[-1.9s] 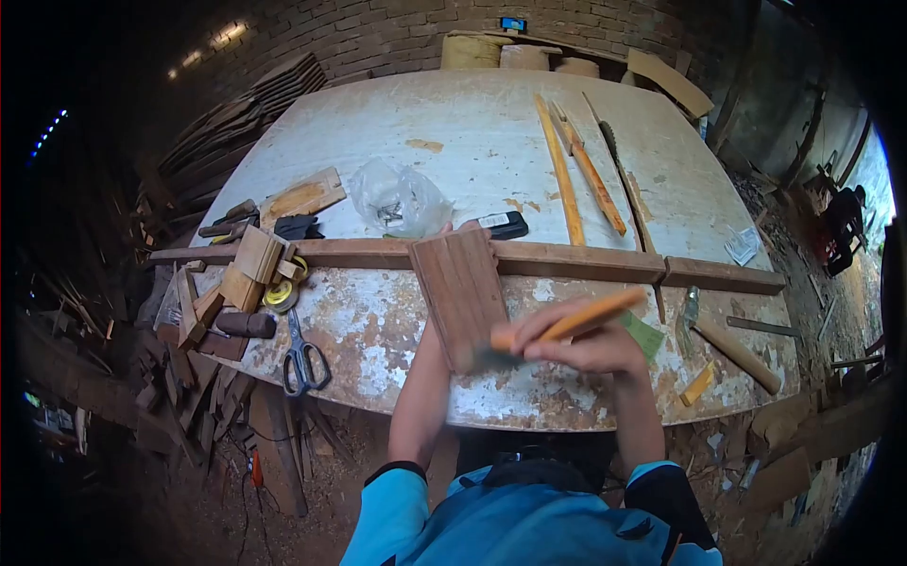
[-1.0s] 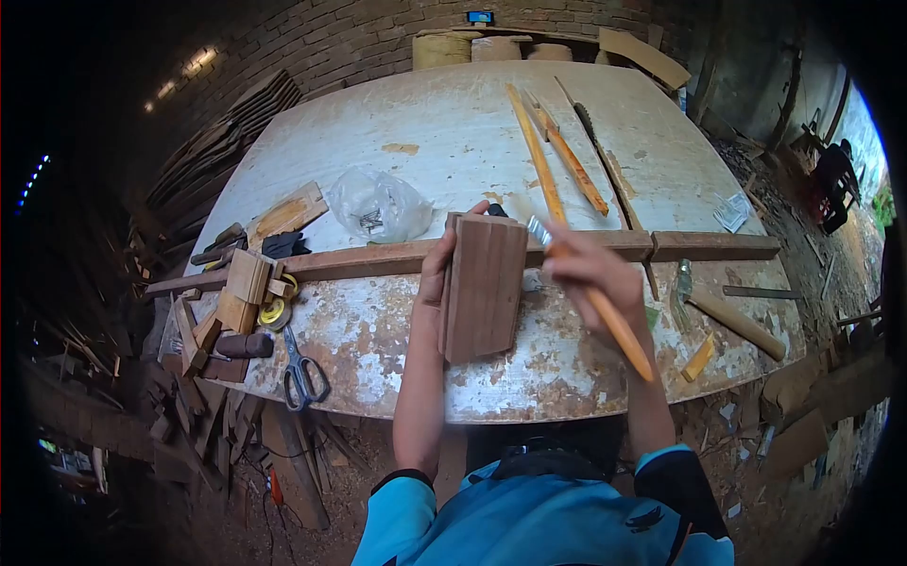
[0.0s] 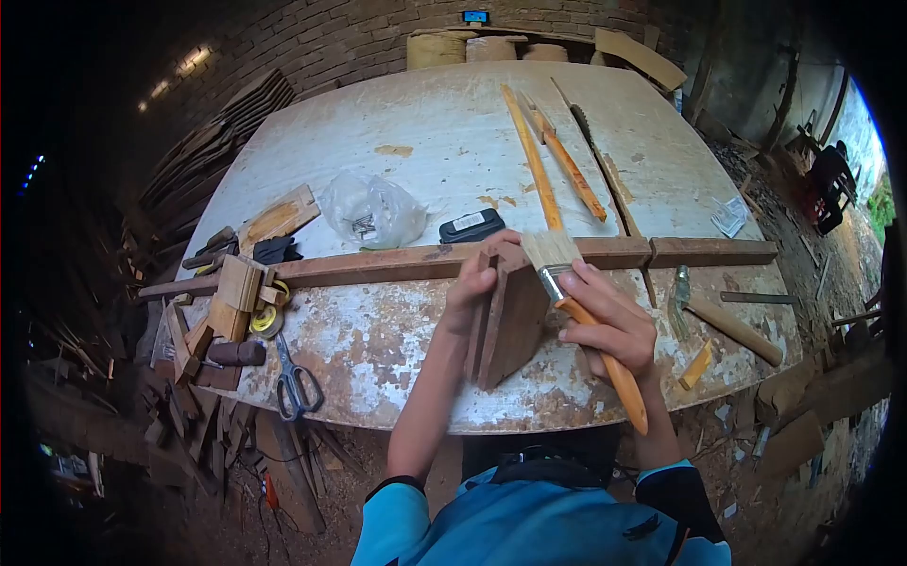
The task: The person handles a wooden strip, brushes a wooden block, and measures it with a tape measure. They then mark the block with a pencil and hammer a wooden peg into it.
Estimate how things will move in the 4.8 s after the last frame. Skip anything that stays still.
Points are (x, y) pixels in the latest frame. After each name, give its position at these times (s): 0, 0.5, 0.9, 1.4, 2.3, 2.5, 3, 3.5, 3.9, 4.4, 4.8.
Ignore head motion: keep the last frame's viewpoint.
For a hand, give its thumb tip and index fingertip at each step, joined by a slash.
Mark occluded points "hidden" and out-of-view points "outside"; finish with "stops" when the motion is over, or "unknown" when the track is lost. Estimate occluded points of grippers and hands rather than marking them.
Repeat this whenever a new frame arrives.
reddish-brown grooved wooden block: (507, 314) (506, 293) (483, 287) (519, 270) (224, 522) outside (225, 538) (235, 534) (253, 434) (501, 340) (478, 347)
orange-handled paintbrush: (581, 314) (554, 363) (544, 357) (581, 356) (533, 298) (523, 316) (438, 295) (348, 327) (440, 444) (594, 324) (594, 324)
left hand: (490, 272)/(521, 235) (474, 264)/(503, 225) (440, 233)/(466, 211) (516, 261)/(526, 258) (204, 530)/(198, 491) outside/(204, 549) (206, 545)/(207, 503) outside/(206, 491) (309, 494)/(236, 417) (504, 388)/(511, 321) (459, 416)/(444, 396)
right hand: (567, 342)/(568, 328) (551, 381)/(531, 371) (541, 370)/(535, 368) (571, 372)/(563, 371) (510, 316)/(497, 302) (508, 333)/(498, 322) (427, 305)/(419, 285) (345, 362)/(340, 350) (457, 459)/(435, 456) (626, 373)/(629, 345) (651, 473)/(649, 468)

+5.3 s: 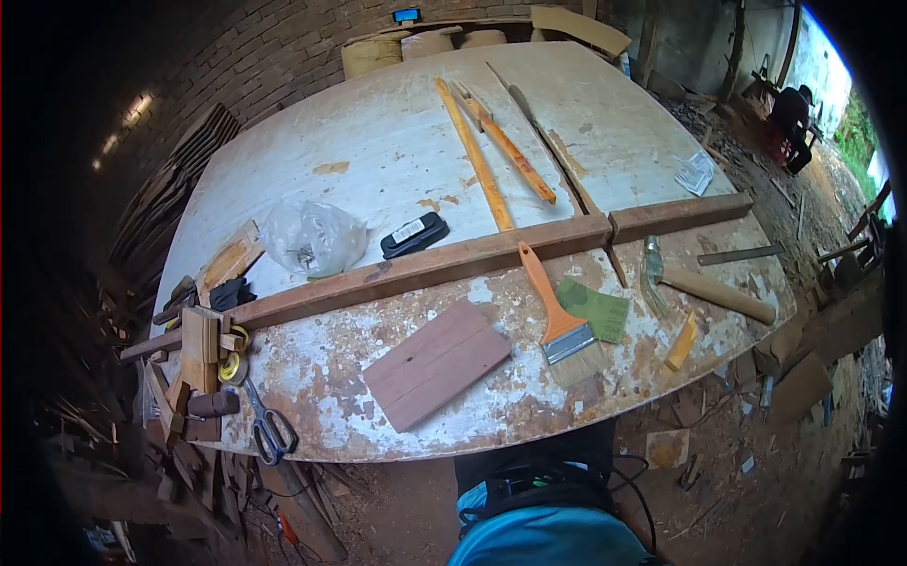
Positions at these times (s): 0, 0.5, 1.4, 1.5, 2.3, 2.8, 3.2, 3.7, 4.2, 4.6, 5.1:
yellow tape measure: (231, 368) (231, 368) (231, 368) (231, 368) (231, 368) (231, 356) (227, 355) (388, 337) (465, 337) (525, 266) (523, 281)
left hand: (450, 493)/(449, 490) (444, 488)/(445, 484) (430, 485)/(434, 482) (427, 481)/(430, 478) (263, 406)/(261, 407) (239, 363)/(222, 369) (243, 359)/(210, 346) (427, 341)/(389, 281) (415, 366)/(425, 336) (340, 391)/(336, 392) (366, 398)/(358, 403)
right hand: (631, 480)/(630, 476) (626, 471)/(625, 467) (583, 402)/(583, 396) (575, 389)/(576, 382) (496, 324)/(495, 311) (705, 462)/(709, 440) (602, 404)/(597, 383) (411, 358)/(382, 317) (457, 377)/(461, 308) (528, 294)/(516, 247) (530, 299)/(519, 263)

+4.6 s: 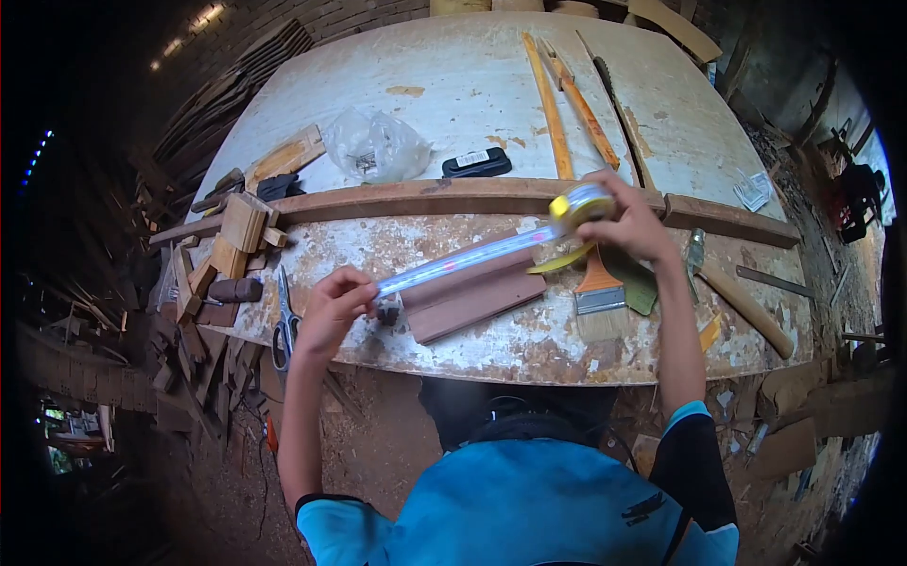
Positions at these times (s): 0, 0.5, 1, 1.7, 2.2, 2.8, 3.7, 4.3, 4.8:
reddish-brown grooved wooden block: (471, 293) (471, 293) (471, 293) (471, 293) (471, 293) (471, 293) (464, 274) (483, 285) (483, 285)
yellow tape measure: (582, 207) (576, 224) (572, 222) (559, 230) (555, 234) (551, 333) (535, 270) (546, 254) (546, 254)
left hand: (374, 286)/(369, 286) (395, 302)/(385, 305) (406, 301)/(395, 307) (413, 300)/(403, 299) (413, 295)/(403, 297) (453, 236)/(453, 231) (438, 265)/(431, 267) (451, 284)/(440, 297) (455, 284)/(440, 292)
right hand: (579, 236)/(577, 191) (577, 245)/(574, 210) (574, 241)/(572, 207) (557, 246)/(557, 218) (560, 220)/(554, 222) (550, 330)/(529, 309) (538, 248)/(521, 255) (552, 235)/(537, 234) (552, 233)/(540, 238)

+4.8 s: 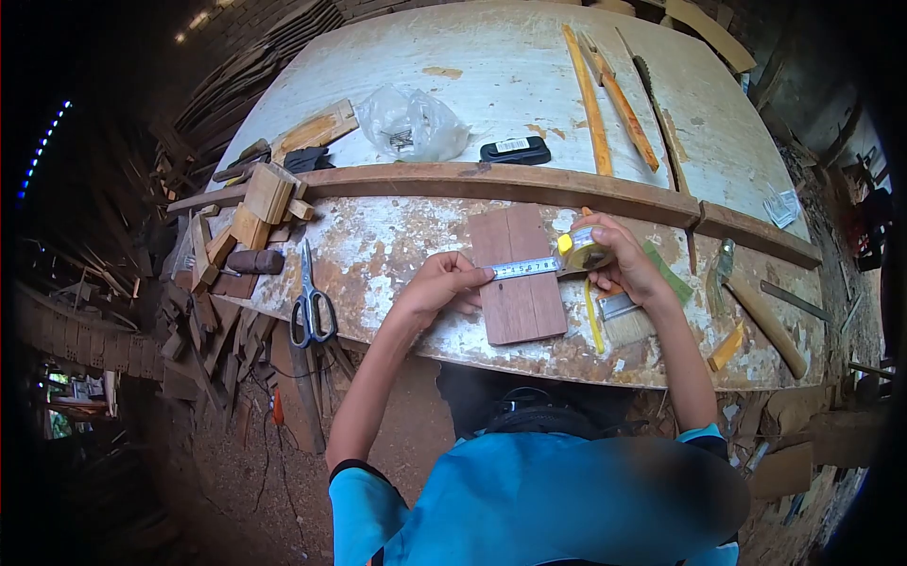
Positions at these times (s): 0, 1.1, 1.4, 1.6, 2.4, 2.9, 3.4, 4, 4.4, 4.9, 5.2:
reddish-brown grooved wooden block: (517, 275) (517, 275) (517, 275) (517, 275) (516, 256) (508, 229) (529, 206) (537, 215) stops
yellow tape measure: (585, 249) (591, 283) (591, 284) (596, 284) (649, 234) (657, 244) (664, 251) (662, 242) stops
left hand: (491, 271)/(474, 278) (486, 269)/(478, 273) (487, 268)/(482, 262) (495, 249)/(489, 239) (559, 299)/(531, 229) (500, 253)/(503, 178) (531, 215)/(537, 150) (531, 231)/(532, 149) stops
right hand: (595, 229)/(579, 232) (603, 304)/(565, 260) (590, 308)/(561, 256) (588, 313)/(560, 257) (663, 212)/(631, 185) (672, 221)/(622, 199) (659, 252)/(615, 220) (652, 249)/(607, 222) (653, 237)/(611, 223) (658, 238)/(613, 220) (658, 240)/(612, 228)

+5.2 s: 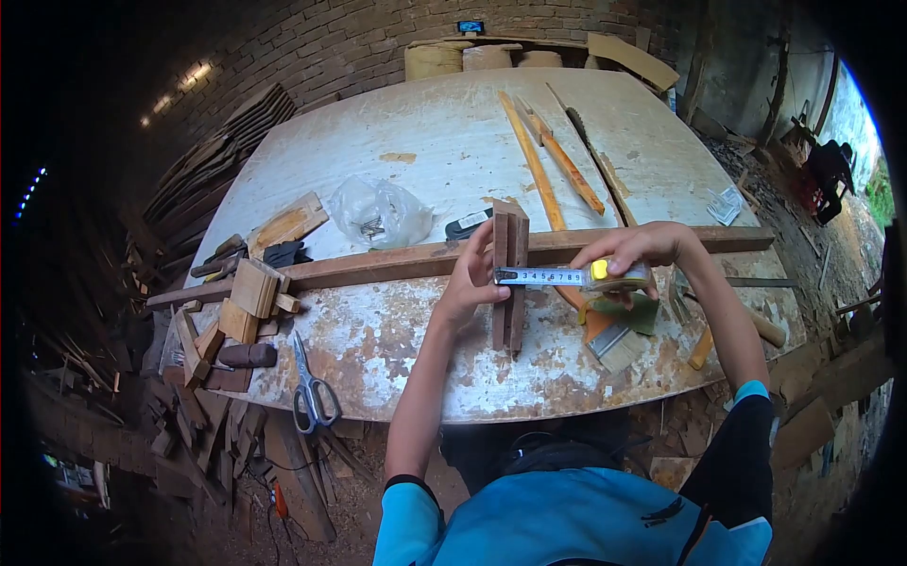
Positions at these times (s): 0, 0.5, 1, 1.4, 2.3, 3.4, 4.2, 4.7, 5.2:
reddish-brown grooved wooden block: (509, 277) (508, 277) (505, 276) (502, 276) (475, 270) (689, 214) (671, 213) stops
yellow tape measure: (618, 273) (617, 273) (615, 272) (616, 263) (549, 345) (547, 348) (551, 351) (553, 338) (553, 338)
left hand: (510, 296)/(496, 220) (509, 291)/(497, 221) (506, 295)/(492, 219) (507, 292)/(486, 220) (468, 280)/(465, 241) (690, 225)/(690, 204) (342, 390)/(339, 382) (261, 316)/(220, 284) (229, 321)/(209, 302)
right hand: (611, 274)/(572, 275) (611, 275)/(572, 270) (610, 280)/(578, 266) (623, 287)/(588, 263) (542, 359)/(547, 331) (557, 347)/(545, 331) (546, 330)/(541, 326) (476, 437)/(448, 403) (476, 427)/(454, 387)

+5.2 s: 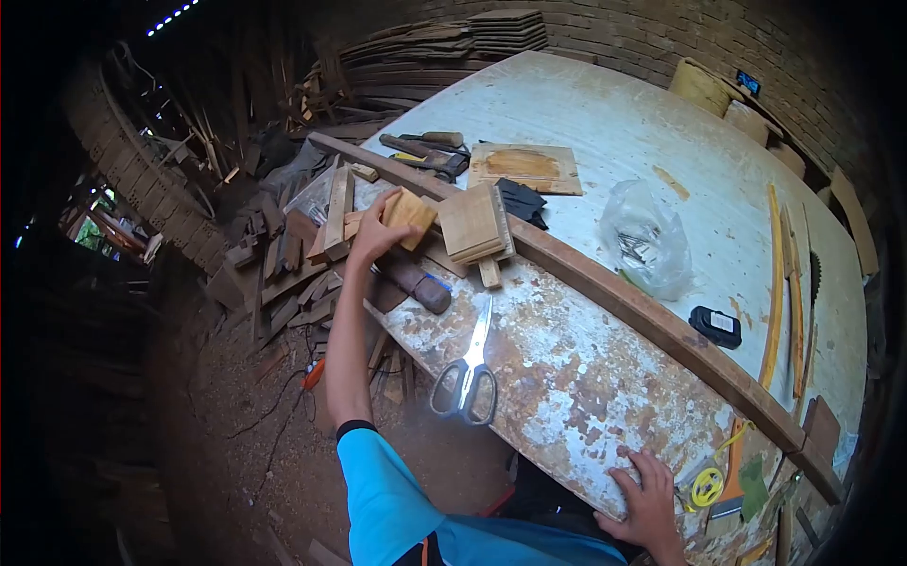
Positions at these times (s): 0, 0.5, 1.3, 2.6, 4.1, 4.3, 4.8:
small yellowish wooden block: (408, 218) (537, 289) (555, 319) (553, 329) stops
layered wooden mallet block with handle: (476, 225) (476, 225) (476, 225) (476, 225) (651, 479) (666, 462) (672, 500)
left hand: (416, 231)/(401, 192) (537, 336)/(539, 262) (549, 352)/(570, 290) (441, 83)/(453, 83) (636, 521)/(661, 446) (655, 511)/(682, 435) (653, 527)/(722, 483)
right hand: (600, 518)/(615, 476) (597, 517)/(615, 476) (598, 519)/(623, 479) (599, 514)/(620, 478) outside/(696, 562) (660, 548)/(684, 524) (740, 543)/(759, 527)

